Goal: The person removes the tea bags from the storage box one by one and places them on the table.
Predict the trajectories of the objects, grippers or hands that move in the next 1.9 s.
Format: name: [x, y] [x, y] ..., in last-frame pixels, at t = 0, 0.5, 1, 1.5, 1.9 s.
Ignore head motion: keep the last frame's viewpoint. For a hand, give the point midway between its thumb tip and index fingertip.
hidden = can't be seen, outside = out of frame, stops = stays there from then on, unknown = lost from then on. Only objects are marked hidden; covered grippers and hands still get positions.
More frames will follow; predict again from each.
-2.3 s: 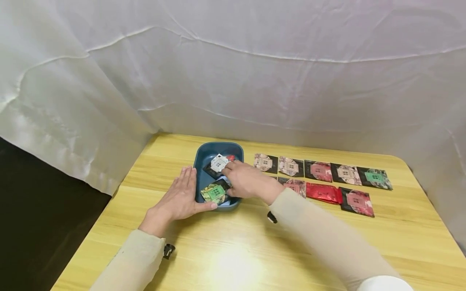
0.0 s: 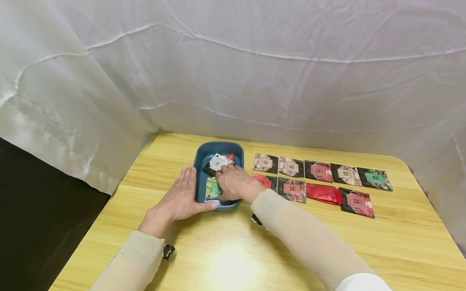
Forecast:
green and black tea bag: [214, 188] [213, 186] [214, 177] [221, 172] [239, 169]
right hand: [219, 188] [219, 185] [220, 179] [228, 174] [243, 169]

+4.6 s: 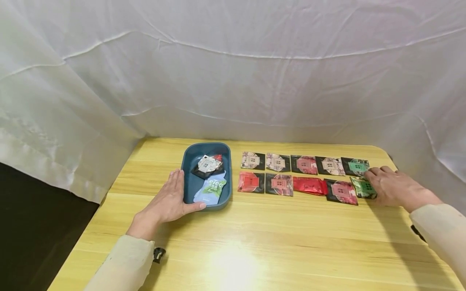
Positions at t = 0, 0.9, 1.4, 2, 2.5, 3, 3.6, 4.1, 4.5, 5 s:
white and black tea bag: [207, 166] [207, 166] [207, 166] [205, 164] [204, 172] [202, 176] [202, 178] [200, 178] [202, 178] [202, 172]
right hand: [367, 187] [275, 165] [226, 164] [200, 177] [207, 192] [209, 196] [208, 175] [205, 177] [206, 176] [208, 175]

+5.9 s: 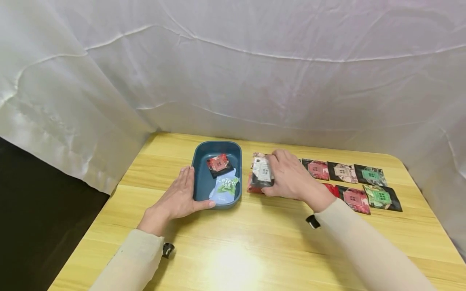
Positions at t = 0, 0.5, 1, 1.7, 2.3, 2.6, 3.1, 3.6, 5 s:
white and black tea bag: [262, 171] [272, 193] [261, 211] [258, 211] stops
red and black tea bag: [219, 165] [219, 165] [219, 165] [219, 165] [219, 165] [219, 165] [219, 165] [215, 162] [211, 178]
right hand: [265, 173] [275, 196] [264, 212] [261, 211] [261, 205] [253, 191] [225, 172] [217, 176] [219, 176]

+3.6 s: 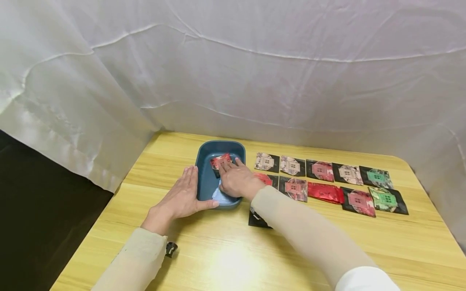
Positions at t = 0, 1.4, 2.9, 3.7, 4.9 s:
red and black tea bag: [221, 164] [217, 181] [217, 180] [219, 185] [225, 171]
right hand: [220, 176] [222, 175] [223, 180] [226, 186] [231, 174]

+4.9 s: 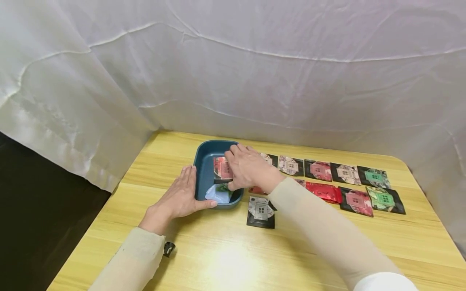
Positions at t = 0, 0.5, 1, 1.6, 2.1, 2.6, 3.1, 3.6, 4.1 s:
red and black tea bag: [224, 170] [255, 174] [286, 191] [291, 212] [291, 214] [291, 214] [297, 209] stops
right hand: [230, 173] [260, 177] [291, 193] [295, 213] [294, 215] [293, 211] [267, 184] [232, 180] [229, 185]

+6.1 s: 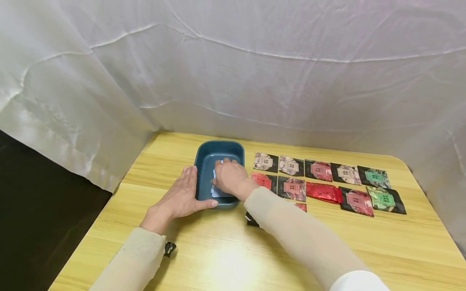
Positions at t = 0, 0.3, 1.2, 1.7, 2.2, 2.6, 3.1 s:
light blue bottle-shaped sachet: [218, 181] [224, 166] hidden hidden hidden [218, 181] [231, 158]
right hand: [216, 174] [214, 179] [216, 176] [213, 175] [212, 175] [209, 164] [226, 150]

